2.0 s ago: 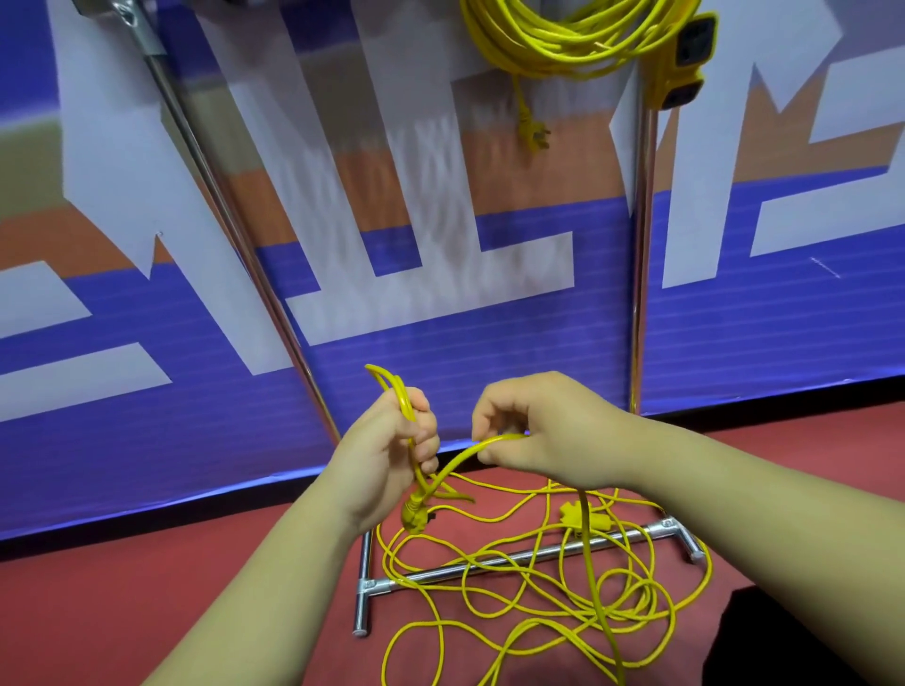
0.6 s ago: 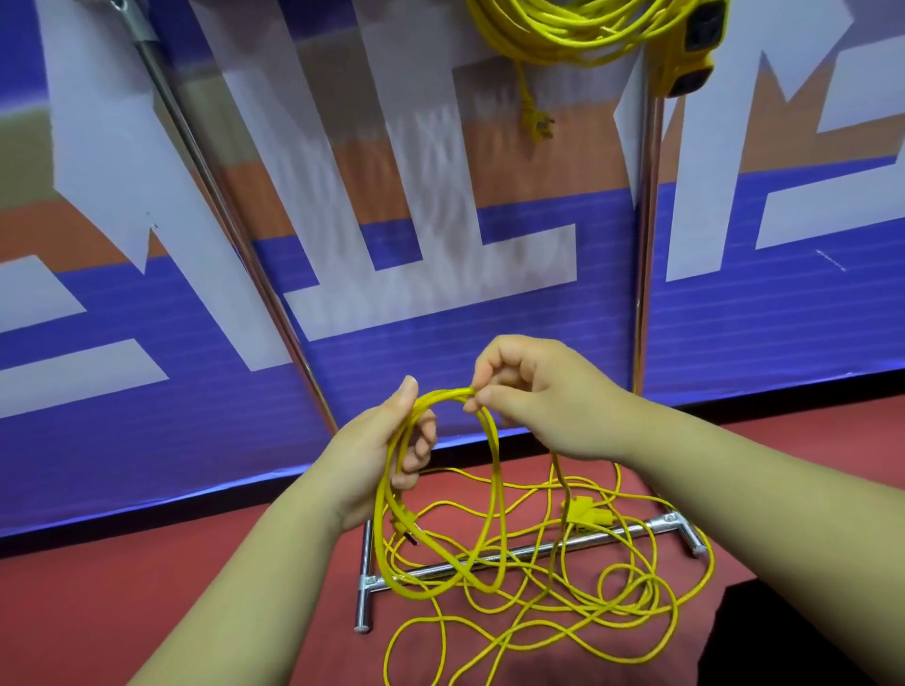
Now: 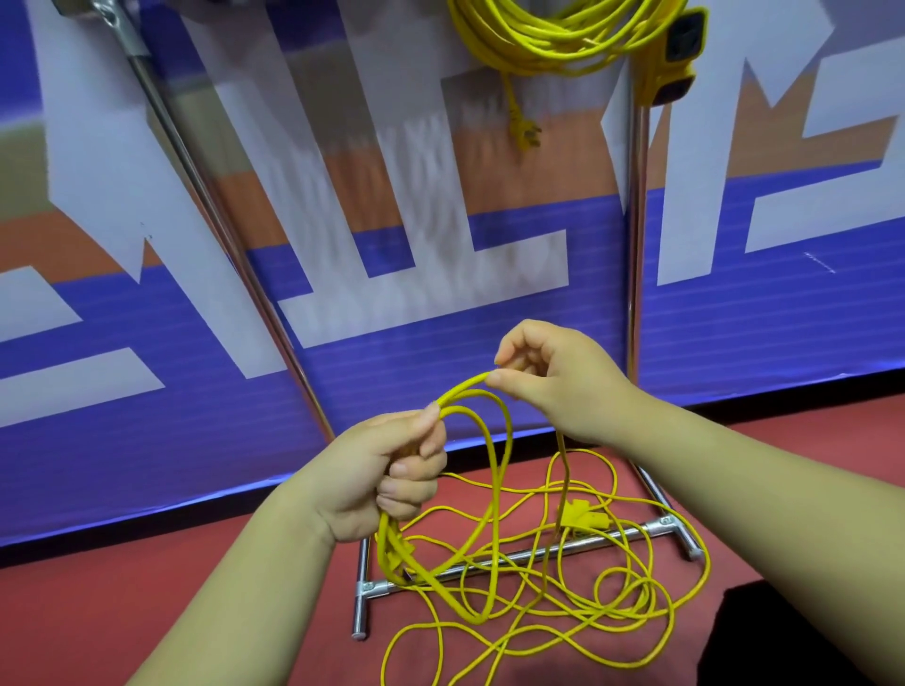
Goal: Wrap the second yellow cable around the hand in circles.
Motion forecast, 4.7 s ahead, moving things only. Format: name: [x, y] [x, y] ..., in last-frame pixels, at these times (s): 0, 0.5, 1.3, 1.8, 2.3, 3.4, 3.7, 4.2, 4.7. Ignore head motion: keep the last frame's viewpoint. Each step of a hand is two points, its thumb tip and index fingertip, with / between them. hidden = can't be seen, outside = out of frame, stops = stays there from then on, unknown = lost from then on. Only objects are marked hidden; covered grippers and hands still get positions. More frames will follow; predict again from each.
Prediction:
yellow extension cable: [478, 529] [465, 513] [464, 576] [466, 572] [486, 565] [439, 507] [440, 521] [499, 517] [434, 467]
left hand: [447, 408]/[427, 449] [424, 389]/[434, 454] [396, 395]/[394, 427] [408, 411]/[437, 439] [448, 406]/[433, 447] [355, 389]/[341, 429] [427, 420]/[437, 419] [508, 449]/[508, 451] [363, 357]/[377, 356]
right hand: [487, 378]/[501, 367] [491, 340]/[499, 336] [486, 433]/[447, 408] [477, 400]/[447, 388] [471, 379]/[459, 357] [506, 372]/[509, 360] [478, 385]/[484, 369] [479, 356]/[491, 340] [471, 476]/[486, 453]

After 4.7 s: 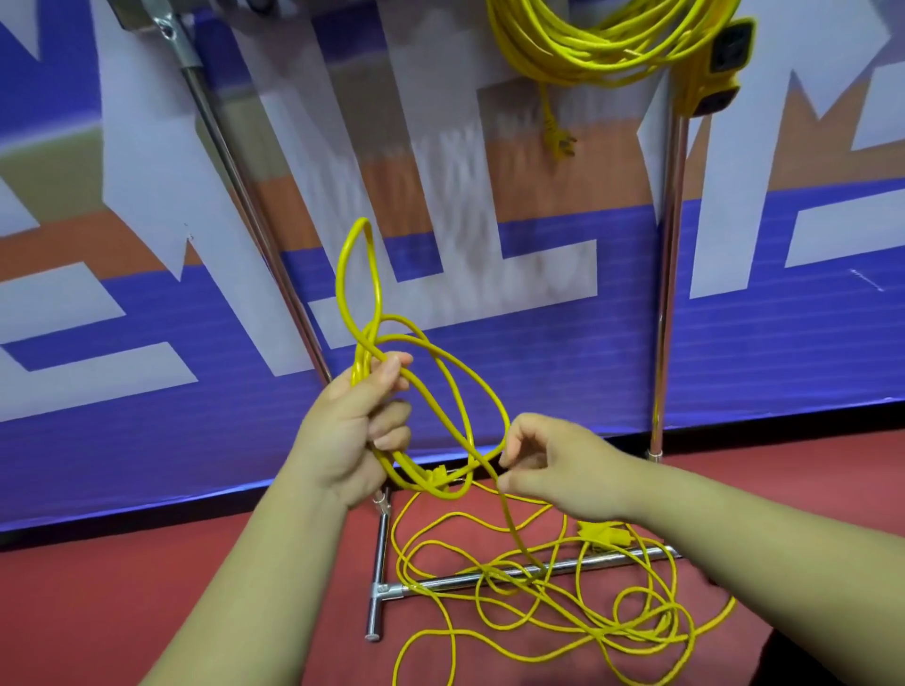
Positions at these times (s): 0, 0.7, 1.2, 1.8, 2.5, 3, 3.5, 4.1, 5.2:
yellow extension cable: [460, 474] [452, 445] [443, 515] [456, 513] [444, 512] [464, 523] [511, 524] [453, 497] [381, 513]
left hand: [394, 361]/[407, 361] [335, 403]/[349, 425] [368, 384]/[371, 413] [456, 404]/[463, 433] [392, 366]/[406, 397] [461, 418]/[465, 433] [528, 442]/[516, 455] [435, 381]/[428, 388] [372, 418]/[350, 432]
right hand: [496, 485]/[511, 463] [539, 433]/[529, 435] [536, 489]/[519, 503] [497, 463]/[501, 449] [529, 413]/[534, 406] [506, 396]/[514, 389] [504, 371]/[509, 365] [484, 519]/[485, 501] [529, 405]/[529, 399]

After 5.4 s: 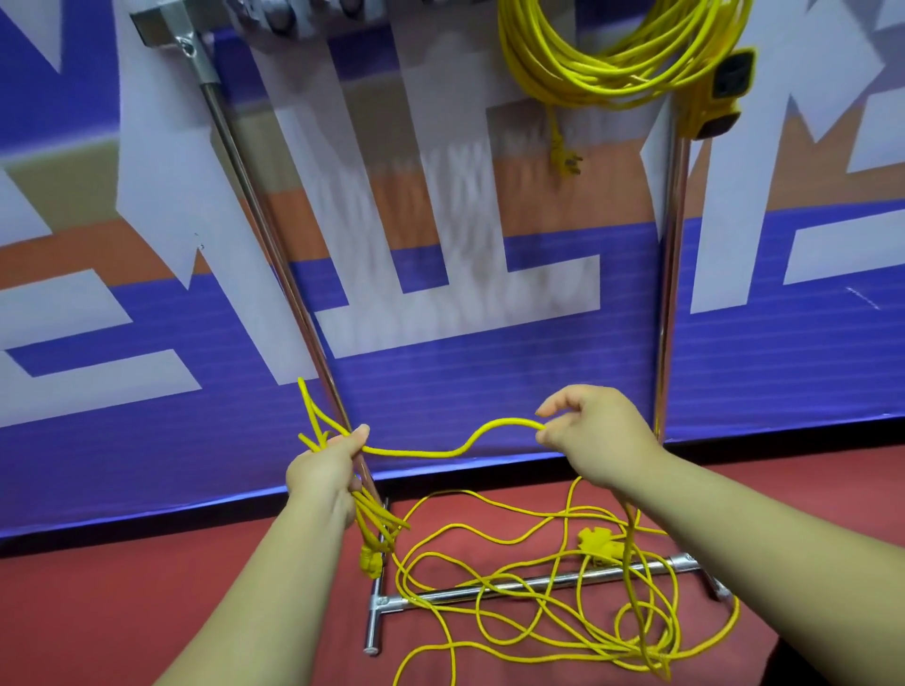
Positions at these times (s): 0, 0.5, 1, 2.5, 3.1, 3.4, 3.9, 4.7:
yellow extension cable: [389, 521] [393, 497] [389, 535] [412, 492] [443, 513] [460, 513] [451, 530] [461, 526]
left hand: [367, 422]/[350, 435] [355, 413]/[338, 431] [350, 418]/[355, 452] [347, 379]/[354, 407] [440, 409]/[447, 435] [436, 391]/[430, 419] [435, 428]/[437, 449] [400, 379]/[407, 400]
right hand: [541, 435]/[541, 423] [536, 476]/[522, 460] [531, 463]/[526, 455] [510, 501]/[483, 505] [487, 460]/[492, 451] [502, 457]/[514, 443] [507, 467]/[503, 463] [521, 464]/[531, 442]

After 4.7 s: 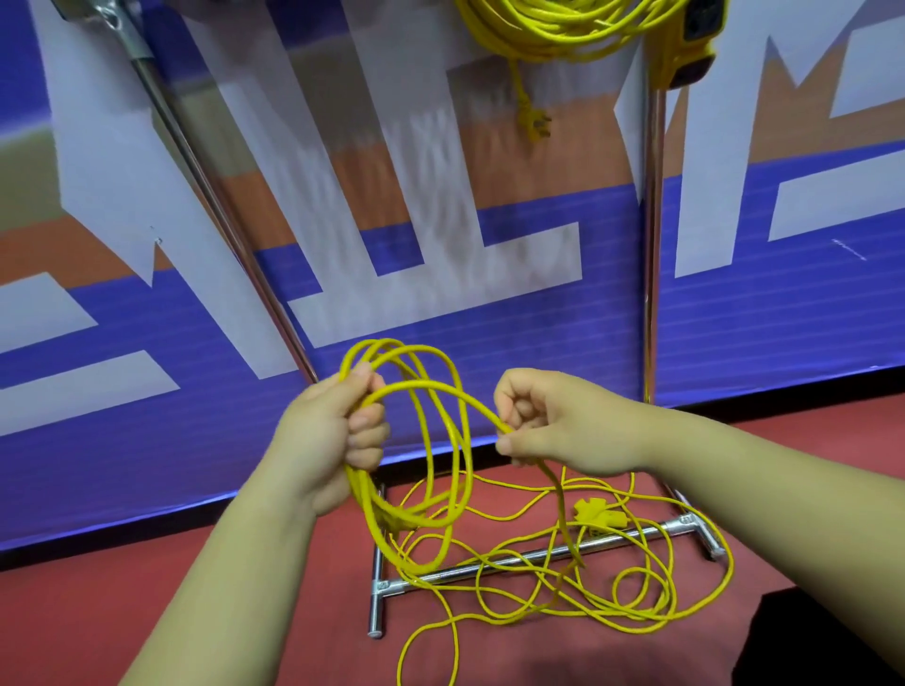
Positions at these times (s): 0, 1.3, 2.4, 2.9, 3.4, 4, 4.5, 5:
yellow extension cable: [441, 512] [426, 509] [437, 487] [401, 455] [331, 475] [357, 546] [384, 506] [386, 527]
left hand: [369, 365]/[377, 387] [424, 414]/[407, 436] [396, 365]/[411, 365] [314, 340]/[324, 339] [242, 364]/[254, 367] [340, 433]/[329, 460] [317, 386]/[320, 417] [355, 398]/[361, 428]
right hand: [501, 445]/[509, 422] [497, 421]/[508, 407] [491, 492]/[485, 474] [444, 488]/[479, 454] [409, 539]/[413, 525] [508, 437]/[501, 430] [536, 541]/[522, 559] [475, 539]/[450, 550]

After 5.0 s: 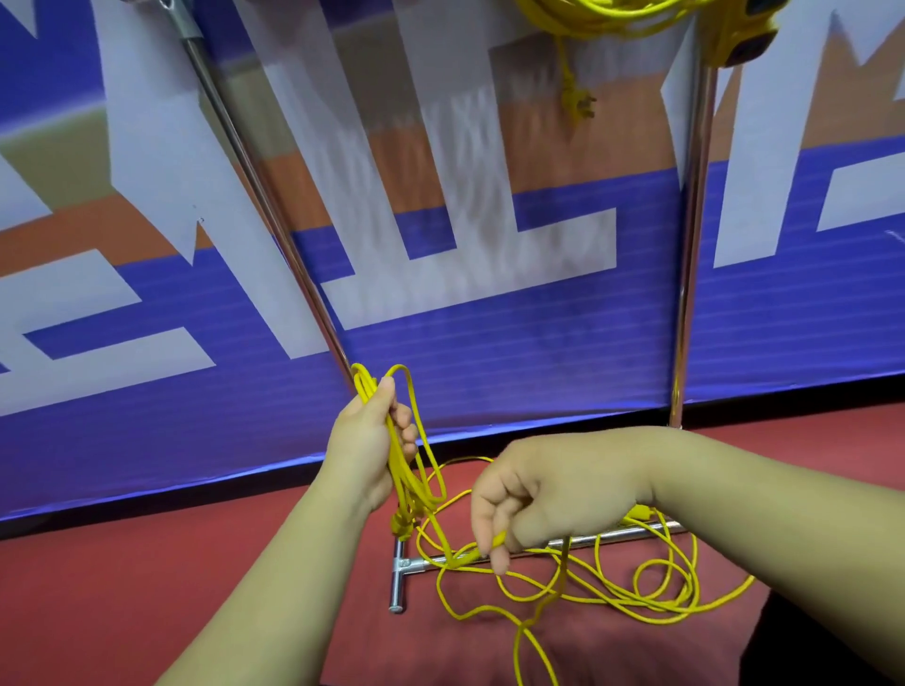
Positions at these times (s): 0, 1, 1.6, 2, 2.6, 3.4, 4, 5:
yellow extension cable: [421, 502] [476, 483] [455, 498] [495, 520] [492, 491] [499, 509] [437, 451] [425, 504]
left hand: [391, 377]/[397, 406] [401, 349]/[412, 379] [399, 387]/[435, 415] [466, 420]/[477, 452] [451, 371]/[431, 399] [516, 451]/[514, 438] [417, 342]/[415, 349] [370, 375]/[386, 412]
right hand: [509, 518]/[484, 527] [510, 421]/[522, 404] [525, 387]/[524, 377] [524, 383]/[523, 375] [531, 398]/[537, 390] [505, 375]/[513, 359] [512, 471]/[532, 450] [545, 426]/[547, 423]

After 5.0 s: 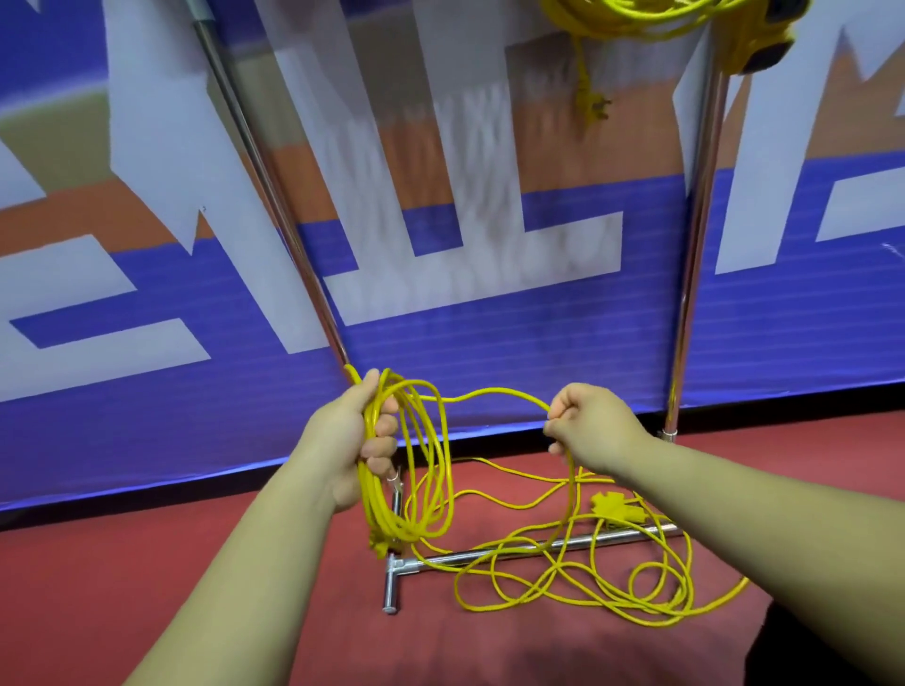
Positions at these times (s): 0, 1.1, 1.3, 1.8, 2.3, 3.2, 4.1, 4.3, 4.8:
yellow extension cable: [431, 502] [525, 523] [531, 508] [444, 419] [415, 467] [539, 492] [535, 494] [536, 489] [502, 462]
left hand: [379, 370]/[395, 408] [506, 425]/[520, 434] [528, 427]/[534, 437] [361, 339]/[380, 346] [379, 385]/[390, 413] [498, 386]/[517, 408] [511, 387]/[489, 413] [507, 380]/[483, 408] [444, 349]/[436, 373]
right hand: [552, 427]/[554, 423] [525, 414]/[548, 390] [532, 404]/[564, 380] [562, 420]/[568, 406] [563, 398]/[552, 398] [544, 379]/[538, 372] [551, 371]/[558, 359] [552, 368]/[559, 357] [544, 390]/[537, 367]

